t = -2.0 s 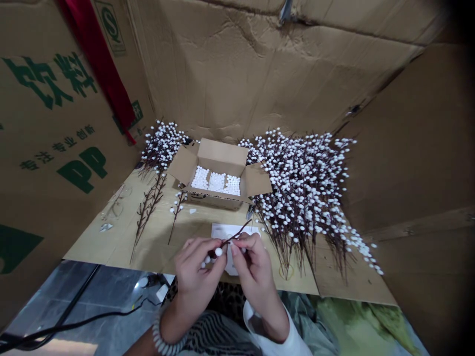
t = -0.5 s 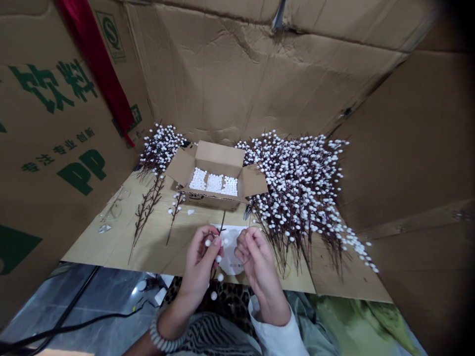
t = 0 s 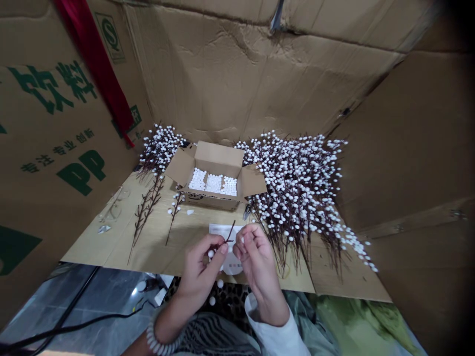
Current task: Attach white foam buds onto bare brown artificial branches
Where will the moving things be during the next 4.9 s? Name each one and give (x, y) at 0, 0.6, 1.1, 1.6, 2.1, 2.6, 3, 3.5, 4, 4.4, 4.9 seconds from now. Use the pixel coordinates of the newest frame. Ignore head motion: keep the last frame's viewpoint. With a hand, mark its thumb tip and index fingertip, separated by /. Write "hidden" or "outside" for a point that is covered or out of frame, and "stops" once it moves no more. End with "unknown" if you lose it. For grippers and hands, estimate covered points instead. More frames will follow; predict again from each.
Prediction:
brown branch with white buds: (217, 263) (227, 273) (227, 277) (227, 282) (223, 274) (220, 265) (220, 260) (221, 260) (221, 261) (221, 259) (219, 253)
left hand: (226, 245)/(229, 250) (241, 256)/(235, 266) (245, 259)/(238, 269) (247, 262)/(239, 271) (239, 254)/(233, 262) (229, 250)/(233, 254) (227, 249)/(234, 253) (229, 251)/(235, 256) (230, 252)/(237, 256) (228, 251)/(238, 252) (231, 240)/(232, 239)
right hand: (246, 230)/(244, 237) (241, 235)/(240, 244) (237, 241)/(240, 248) (240, 249)/(240, 257) (245, 239)/(237, 239) (247, 246)/(253, 244) (237, 253)/(239, 249) (237, 253)/(236, 253) (237, 251)/(234, 253) (236, 252)/(232, 252) (255, 252)/(249, 249)

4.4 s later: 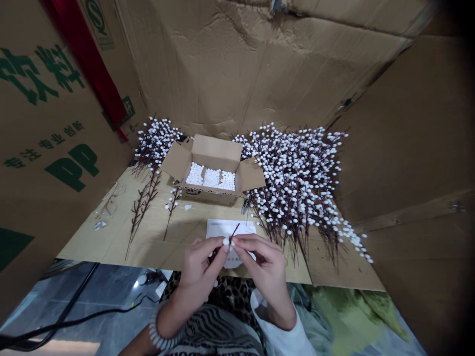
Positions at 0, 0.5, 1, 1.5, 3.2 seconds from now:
brown branch with white buds: (219, 254) (217, 248) (227, 241) (242, 230) (362, 215)
left hand: (226, 246)/(236, 247) (228, 235)/(230, 234) (234, 215)/(239, 214) (213, 190)/(215, 197) unknown
right hand: (234, 247)/(230, 247) (253, 246)/(248, 244) (218, 277)/(215, 284) (236, 266)/(234, 271) (344, 247)/(340, 245)

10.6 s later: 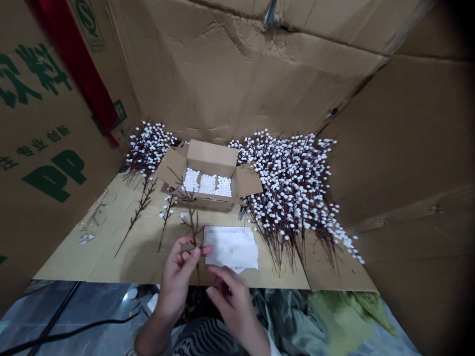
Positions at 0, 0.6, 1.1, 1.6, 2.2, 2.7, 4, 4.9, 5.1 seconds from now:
bare brown branch: (193, 223) (192, 219) (209, 221) (209, 221) (211, 221) (243, 222) (255, 224) stops
small white paper scrap: hidden hidden (249, 240) (237, 246) (255, 257) (272, 258) (267, 259) (270, 251) (272, 251)
left hand: (199, 247)/(194, 243) (206, 258)/(210, 254) (214, 258)/(218, 257) (214, 258)/(217, 257) (210, 259)/(214, 254) (220, 259)/(231, 263) (234, 262)/(237, 263) (235, 260)/(234, 260) (233, 261)/(231, 260)
right hand: (212, 280)/(207, 270) (248, 242)/(244, 241) (252, 242)/(247, 241) (241, 246)/(235, 248) (257, 255)/(253, 258) (274, 262)/(276, 261) (271, 260)/(272, 262) (274, 254)/(274, 256) (277, 255)/(279, 257)

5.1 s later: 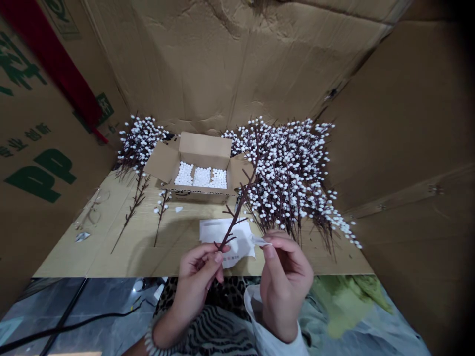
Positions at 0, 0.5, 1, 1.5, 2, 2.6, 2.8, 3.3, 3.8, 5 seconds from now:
small white paper scrap: (260, 241) (259, 227) (263, 210) (256, 205) (254, 226) (263, 224) (255, 225) (257, 203) (269, 204) (276, 187)
right hand: (266, 245)/(266, 246) (262, 231)/(261, 231) (270, 215)/(270, 216) (262, 209)/(261, 210) (263, 226)/(263, 229) (271, 224)/(268, 229) (263, 225)/(261, 229) (265, 207)/(265, 208) (275, 207)/(275, 207) (285, 191)/(284, 193)

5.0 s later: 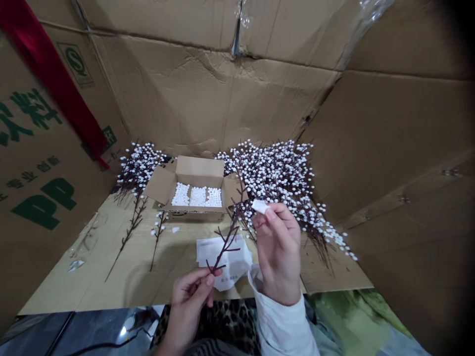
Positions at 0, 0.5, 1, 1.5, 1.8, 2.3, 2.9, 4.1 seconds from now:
bare brown branch: (232, 227) (232, 229) (232, 230) (232, 230) (232, 230) (233, 231) (233, 233) (232, 240)
small white paper scrap: (260, 206) (262, 209) (260, 209) (257, 205) (259, 204) (272, 197) (266, 191) (274, 209)
right hand: (267, 209)/(267, 211) (269, 212)/(271, 212) (269, 211)/(271, 212) (264, 207)/(265, 209) (265, 207)/(265, 209) (278, 202)/(279, 203) (272, 196)/(273, 196) (281, 213)/(283, 214)

